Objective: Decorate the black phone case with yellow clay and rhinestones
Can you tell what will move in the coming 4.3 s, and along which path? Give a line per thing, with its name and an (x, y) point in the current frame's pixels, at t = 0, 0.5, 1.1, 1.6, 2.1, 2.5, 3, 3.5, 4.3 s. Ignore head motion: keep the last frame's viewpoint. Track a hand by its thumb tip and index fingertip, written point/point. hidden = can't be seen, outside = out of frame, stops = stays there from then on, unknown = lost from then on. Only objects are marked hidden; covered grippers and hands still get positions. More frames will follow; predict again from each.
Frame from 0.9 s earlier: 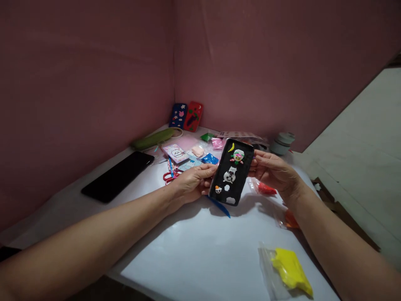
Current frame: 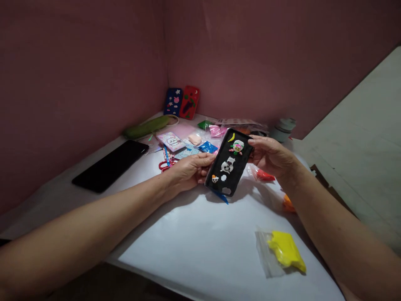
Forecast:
black phone case with clay figures: (229, 163) (229, 163) (232, 164) (241, 172) (229, 197) (226, 200) stops
light blue flat packet: (186, 154) (186, 154) (186, 154) (186, 154) (186, 154) (185, 151) (193, 152) (188, 146) (188, 146)
left hand: (219, 157)/(213, 163) (217, 158)/(214, 162) (218, 161)/(217, 167) (207, 182)/(204, 184) (192, 147)/(193, 151) (181, 140)/(184, 142) (183, 161)/(187, 162) (187, 151)/(181, 155) (178, 141)/(174, 139)
right hand: (247, 142)/(243, 141) (244, 153)/(239, 144) (242, 156)/(238, 147) (248, 162)/(251, 157) (242, 180)/(241, 173) (245, 191)/(241, 183) (263, 203)/(256, 200) (263, 198)/(256, 195) (263, 199)/(255, 197)

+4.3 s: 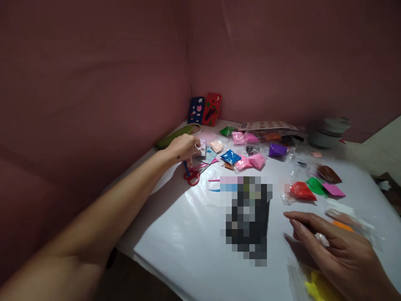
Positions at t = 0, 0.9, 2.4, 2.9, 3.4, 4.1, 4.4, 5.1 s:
clear sheet of colorful rhinestones: hidden hidden hidden hidden hidden (219, 145) (224, 176) (226, 213)
small pink and white printed box: (200, 147) (207, 148) (216, 135) (212, 133) stops
light blue flat packet: (210, 155) (210, 155) hidden hidden hidden hidden (220, 142) (220, 142)

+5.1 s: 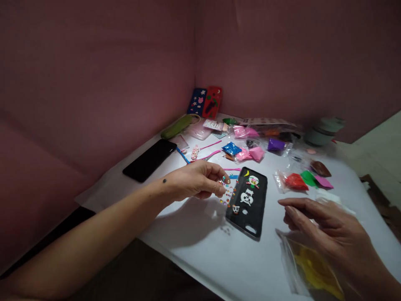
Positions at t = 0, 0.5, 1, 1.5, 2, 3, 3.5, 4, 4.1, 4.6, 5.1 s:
clear sheet of colorful rhinestones: (228, 195) (276, 223) (288, 232) (284, 231) (289, 239) (287, 274) (295, 278) (304, 283) (306, 284) (321, 240) (326, 235)
left hand: (230, 193)/(228, 186) (276, 226)/(275, 210) (294, 233)/(281, 233) (281, 219)/(274, 223) (286, 223)/(275, 228) (277, 256)/(286, 264) (283, 273)/(278, 276) (279, 282)/(266, 278) (273, 248)/(266, 254) (257, 209)/(258, 220) (261, 212)/(257, 220)
right hand: (289, 212)/(281, 206) (280, 221)/(276, 232) (283, 211)/(286, 227) (281, 211)/(285, 227) (279, 216)/(285, 234) (278, 262)/(288, 271) (284, 276)/(285, 278) (297, 286)/(297, 289) (297, 268)/(303, 277) (304, 219)/(313, 228) (308, 215)/(317, 224)

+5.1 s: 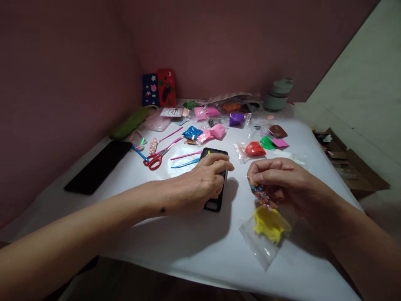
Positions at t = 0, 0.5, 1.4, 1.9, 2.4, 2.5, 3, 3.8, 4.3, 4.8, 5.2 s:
black phone case with clay figures: (215, 178) (215, 178) (208, 176) (206, 179) (208, 178) (206, 176) (207, 177) (198, 162) (186, 155) (176, 185) (167, 207)
clear sheet of colorful rhinestones: (263, 195) (261, 192) (252, 189) (245, 189) (244, 190) (241, 191) (235, 189) (231, 188) (212, 192) (182, 202) (182, 202)
left hand: (217, 190)/(213, 199) (217, 189)/(214, 197) (222, 182)/(218, 188) (214, 182)/(226, 174) (217, 176)/(222, 162) (208, 158)/(209, 149) (198, 159)/(197, 160) (193, 147)/(185, 156) (181, 139)/(176, 148) (178, 155)/(178, 159) (178, 175)/(181, 179)
right hand: (248, 181)/(257, 187) (247, 178)/(256, 186) (245, 178)/(254, 187) (243, 179)/(252, 188) (241, 180)/(249, 187) (240, 180)/(247, 187) (236, 177)/(230, 180) (233, 175)/(227, 180) (231, 179)/(227, 183) (238, 164)/(234, 162) (201, 168)/(199, 169)

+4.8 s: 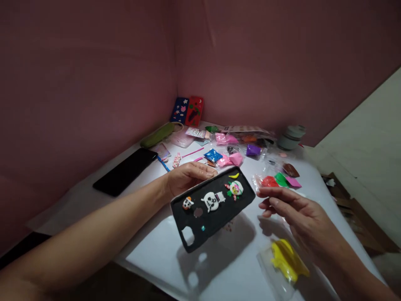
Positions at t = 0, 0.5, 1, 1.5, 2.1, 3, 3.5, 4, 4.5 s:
black phone case with clay figures: (213, 207) (203, 225) (202, 229) (209, 206) (234, 194) (233, 174) (232, 179) (230, 182) (229, 184)
left hand: (215, 178)/(213, 182) (214, 197)/(216, 201) (217, 206)/(219, 213) (216, 175)/(212, 182) (211, 155)/(215, 166) (219, 175)/(227, 172) (219, 170)/(225, 169) (219, 170)/(223, 171) (218, 168)/(221, 171)
right hand: (266, 198)/(259, 194) (244, 197)/(233, 196) (235, 205)/(241, 220) (239, 191)/(243, 197) (261, 183)/(261, 179) (255, 187)/(246, 176) (255, 185)/(240, 180) (251, 185)/(243, 182) (250, 186)/(241, 183)

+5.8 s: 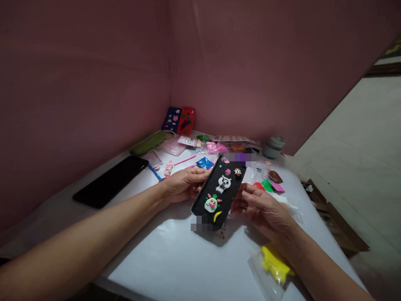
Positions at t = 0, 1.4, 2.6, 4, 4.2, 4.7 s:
black phone case with clay figures: (219, 191) (224, 186) (225, 186) (204, 162) (204, 163) (208, 167)
left hand: (212, 175)/(214, 179) (215, 173)/(215, 178) (215, 175)/(217, 179) (194, 150)/(199, 151) (196, 153)/(199, 154) (199, 156)/(202, 157)
right hand: (241, 192)/(232, 188) (237, 192)/(226, 189) (237, 191)/(229, 185) (235, 197)/(232, 197) stops

